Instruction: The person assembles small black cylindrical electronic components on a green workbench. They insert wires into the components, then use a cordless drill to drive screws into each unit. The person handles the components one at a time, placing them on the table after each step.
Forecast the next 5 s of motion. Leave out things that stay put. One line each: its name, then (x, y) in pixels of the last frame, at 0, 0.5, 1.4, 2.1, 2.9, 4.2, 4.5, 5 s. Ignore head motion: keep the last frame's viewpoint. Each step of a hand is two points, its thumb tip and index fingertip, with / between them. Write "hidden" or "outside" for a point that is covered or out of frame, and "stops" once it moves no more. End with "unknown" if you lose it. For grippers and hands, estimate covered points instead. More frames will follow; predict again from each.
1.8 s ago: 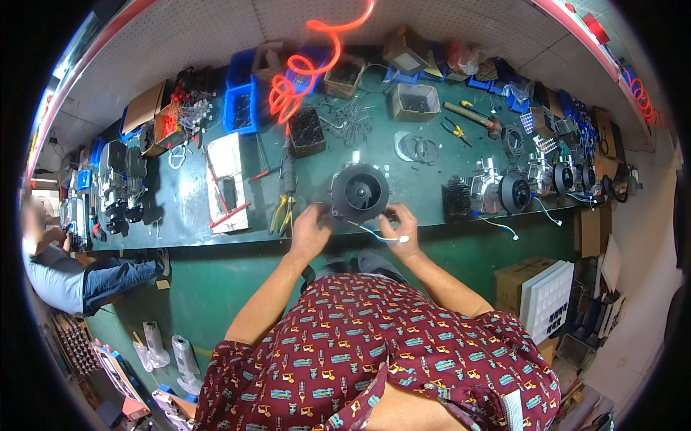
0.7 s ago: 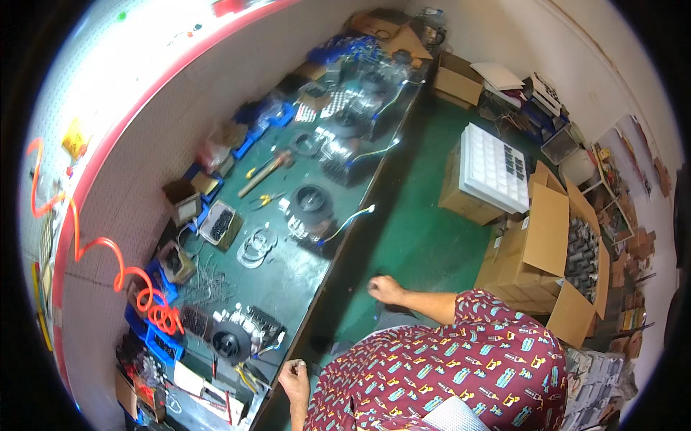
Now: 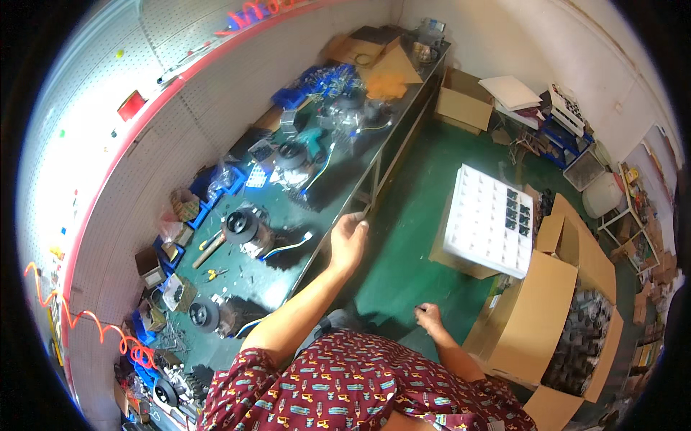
teal cordless drill: (311, 140) (311, 140) (308, 146) (295, 79) (350, 123) (326, 102) (312, 87) (317, 77)
left hand: (364, 222)/(363, 217) (337, 152)/(323, 152) (316, 165)/(303, 164) (325, 94)/(305, 102) (363, 141)/(355, 158) (340, 116)/(328, 127) (325, 100)/(310, 106) (323, 88)/(312, 87)
right hand: (415, 309)/(415, 310) (452, 296)/(453, 299) (478, 163)/(477, 167) (385, 103)/(383, 102) (306, 143)/(304, 147) (350, 86)/(345, 89) (344, 108)/(341, 110) (341, 125)/(330, 122)

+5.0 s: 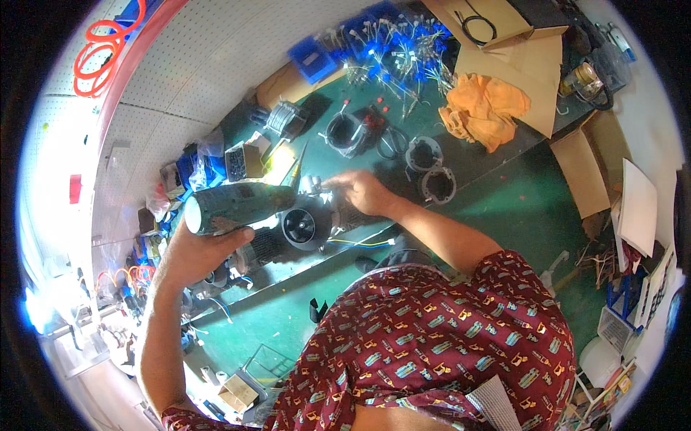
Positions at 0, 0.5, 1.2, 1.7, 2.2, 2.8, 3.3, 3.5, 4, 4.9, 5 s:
teal cordless drill: (240, 208) (253, 207) (256, 218) (221, 246) (262, 333) (244, 339) (239, 335) (238, 336) (234, 346) (234, 342) (240, 343)
motor assembly with black fan: (308, 222) (307, 222) (305, 229) (314, 224) (363, 201) stops
left hand: (249, 234)/(243, 205) (259, 234)/(248, 209) (261, 246)/(247, 220) (242, 263)/(230, 241) (272, 336)/(258, 325) (252, 347)/(238, 334) (246, 344)/(234, 330) (245, 346)/(234, 332) (242, 350)/(231, 344) (252, 352)/(246, 333) (262, 352)/(252, 332)
right hand: (344, 191)/(325, 184) (332, 202)/(325, 186) (330, 210)/(321, 191) (339, 211)/(331, 190) (266, 167)/(260, 163) (286, 134)/(271, 133) (284, 134)/(273, 128) (280, 133)/(273, 130) (226, 125)/(229, 127) (264, 220)/(260, 218) (288, 225)/(283, 223)

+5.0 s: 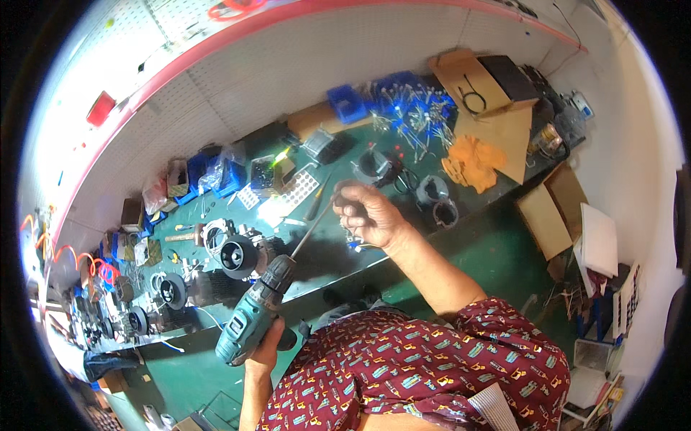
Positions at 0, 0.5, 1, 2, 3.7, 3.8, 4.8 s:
teal cordless drill: (255, 315) (251, 288) (260, 293) (284, 207) (324, 210) stops
left hand: (280, 323)/(268, 306) (271, 309)/(262, 285) (268, 310)/(264, 295) (288, 237)/(292, 212) (324, 239)/(326, 217) (324, 239)/(326, 218) (330, 247)/(315, 237)
right hand: (346, 191)/(341, 190) (395, 228)/(387, 225) (343, 249)/(336, 249) (365, 233)/(379, 224) (377, 229)/(379, 226) stops

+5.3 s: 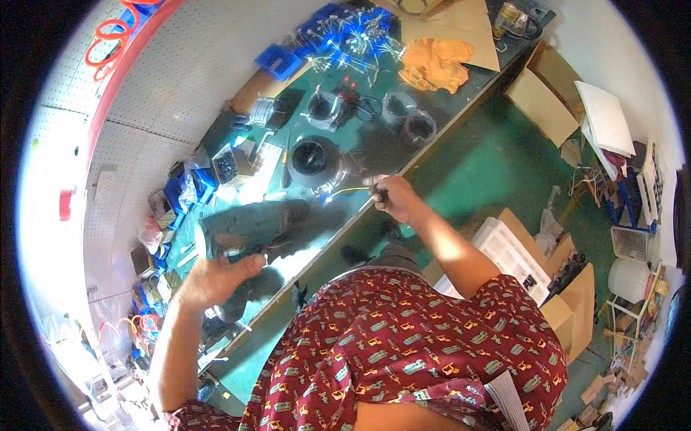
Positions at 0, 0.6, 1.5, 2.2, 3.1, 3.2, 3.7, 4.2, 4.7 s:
teal cordless drill: (248, 230) (254, 242) (272, 168) (301, 158) (311, 149) (311, 148) (235, 181) (203, 290) (205, 299)
motor assembly with black fan: (315, 163) (315, 163) (315, 163) (332, 172) (339, 171) (338, 170) (319, 162) stops
left hand: (262, 261)/(253, 241) (277, 264)/(275, 248) (283, 202)/(278, 174) (297, 189)/(293, 167) (306, 181)/(306, 157) (309, 181)/(308, 158) (262, 211)/(249, 192) (222, 310)/(217, 292) (223, 318)/(220, 304)
right hand: (373, 181)/(366, 183) (368, 183)/(360, 179) (357, 171)/(350, 171) (350, 178)/(345, 166) (331, 185)/(337, 160) (332, 185)/(337, 161) (366, 174)/(368, 168) (327, 209)/(321, 208) (308, 220)/(302, 216)

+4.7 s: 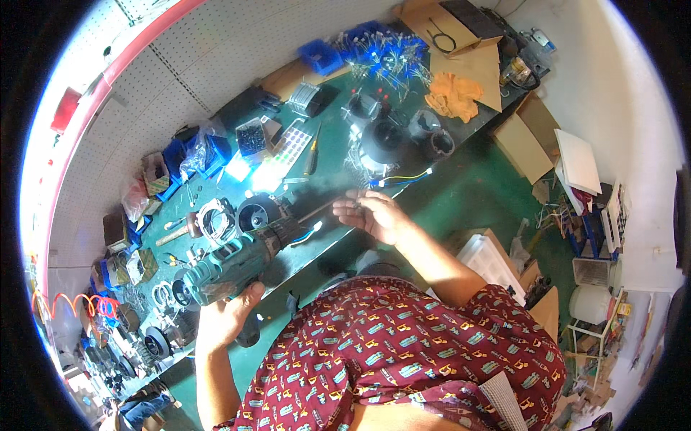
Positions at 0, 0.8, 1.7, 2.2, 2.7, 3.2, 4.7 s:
teal cordless drill: (235, 266) (239, 253) (252, 227) (274, 172) (298, 136) (357, 90) (222, 213)
motor assembly with black fan: (381, 145) (381, 145) (381, 145) (381, 145) (381, 145) (381, 150) (440, 103)
left hand: (259, 291)/(252, 275) (268, 275)/(259, 261) (277, 246)/(266, 224) (294, 193)/(287, 173) (304, 166)/(301, 146) (334, 133)/(327, 118) (260, 230)/(247, 221)
right hand: (358, 198)/(349, 195) (348, 184)/(341, 182) (344, 168)/(335, 168) (346, 161)/(342, 156) (393, 186)/(398, 180) (380, 178)/(389, 163) (371, 175)/(365, 175)

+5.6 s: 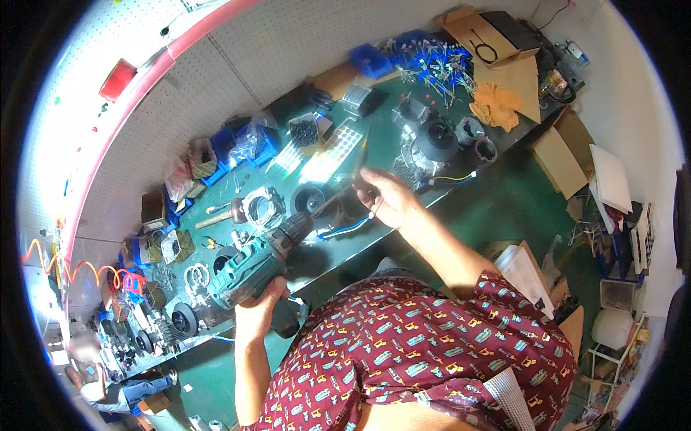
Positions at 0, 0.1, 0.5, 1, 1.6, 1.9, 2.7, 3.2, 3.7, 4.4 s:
teal cordless drill: (255, 267) (252, 268) (239, 272) (233, 195) (234, 199) (232, 200) (208, 239) (243, 294) (256, 305) (258, 296)
left hand: (281, 282)/(275, 268) (279, 282)/(273, 269) (265, 288)/(255, 269) (245, 227)/(244, 200) (245, 234)/(248, 209) (244, 234)/(247, 210) (233, 264)/(222, 247) (269, 310)/(263, 298) (279, 320)/(271, 304) (279, 310)/(272, 292)
right hand: (367, 172)/(362, 171) (365, 171)/(359, 171) (339, 180)/(337, 179) (325, 199)/(308, 198) (309, 226)/(299, 205) (309, 227)/(297, 209) (369, 179)/(361, 172) (357, 221)/(355, 222) (343, 225)/(342, 229) (323, 229)/(316, 232)

